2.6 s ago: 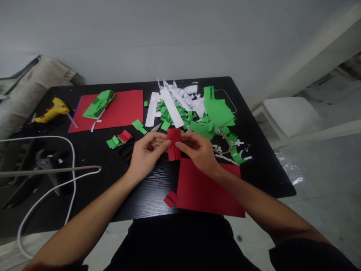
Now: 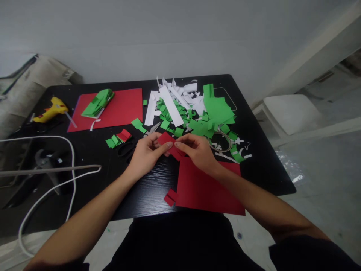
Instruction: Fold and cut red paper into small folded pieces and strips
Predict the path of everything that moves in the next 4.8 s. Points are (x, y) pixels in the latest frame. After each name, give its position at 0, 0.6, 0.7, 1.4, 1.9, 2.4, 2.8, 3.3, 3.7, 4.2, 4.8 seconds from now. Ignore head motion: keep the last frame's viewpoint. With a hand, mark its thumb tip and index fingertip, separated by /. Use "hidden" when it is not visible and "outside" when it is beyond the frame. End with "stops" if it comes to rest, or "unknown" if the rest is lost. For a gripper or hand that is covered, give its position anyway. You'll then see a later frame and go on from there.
left hand: (175, 143)/(169, 145) (175, 142)/(171, 145) (175, 142)/(171, 148) (175, 144)/(170, 152) (173, 145)/(167, 154) (172, 146)/(170, 136) (171, 140)/(171, 135) (173, 145)/(171, 137) (172, 144)/(172, 136) (173, 143)/(173, 141) (173, 143)/(172, 142)
right hand: (173, 144)/(175, 144) (176, 140)/(177, 143) (177, 139)/(177, 142) (174, 142)/(177, 148) (176, 142)/(182, 137) (177, 147)/(175, 138) stops

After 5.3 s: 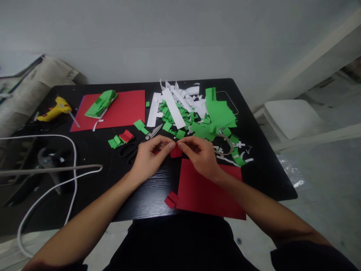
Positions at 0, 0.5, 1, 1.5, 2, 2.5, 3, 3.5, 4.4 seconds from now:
small folded red paper strip: (176, 151) (176, 151) (175, 152) (175, 151) (176, 149) (178, 145) (178, 142) (180, 138) (175, 142)
left hand: (174, 145)/(175, 145) (173, 145)/(175, 146) (173, 147)/(174, 148) (172, 146)/(174, 147) (170, 144)/(171, 145) (169, 143)/(174, 141) (173, 145)/(171, 134) stops
right hand: (179, 144)/(177, 144) (178, 144)/(177, 146) (176, 147)/(177, 147) (175, 145)/(177, 146) (180, 143)/(180, 143) (182, 137)/(181, 140) (182, 139)/(183, 133) (184, 138)/(189, 126) (178, 150)/(176, 137)

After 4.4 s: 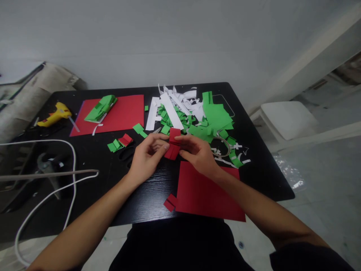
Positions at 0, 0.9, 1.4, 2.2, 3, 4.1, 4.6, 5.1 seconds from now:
small folded red paper strip: (174, 145) (174, 143) (174, 143) (173, 151) stops
left hand: (170, 145)/(168, 138) (172, 146)/(170, 142) (170, 147)/(169, 144) (171, 145)/(170, 147) (173, 149)/(171, 148) (169, 145)/(169, 147) (170, 145)/(168, 143) (174, 148)/(169, 141)
right hand: (177, 152)/(175, 140) (175, 147)/(176, 143) (172, 156)/(174, 142) (175, 153)/(173, 142) (175, 150)/(173, 143) (176, 147)/(177, 148) (175, 148)/(181, 144) (175, 147)/(176, 141)

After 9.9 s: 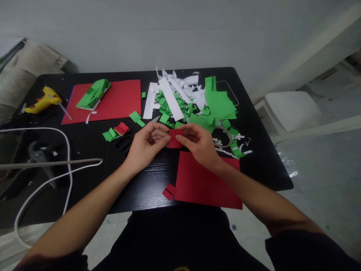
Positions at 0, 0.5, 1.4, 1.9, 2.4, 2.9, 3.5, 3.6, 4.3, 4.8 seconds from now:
left hand: (173, 138)/(168, 131) (173, 138)/(168, 130) (173, 140)/(168, 131) (171, 139)/(164, 130) (171, 139)/(163, 130) (166, 131)/(168, 133) (170, 137)/(172, 136) (169, 137)/(172, 138) (171, 136)/(169, 131) (173, 138)/(172, 135)

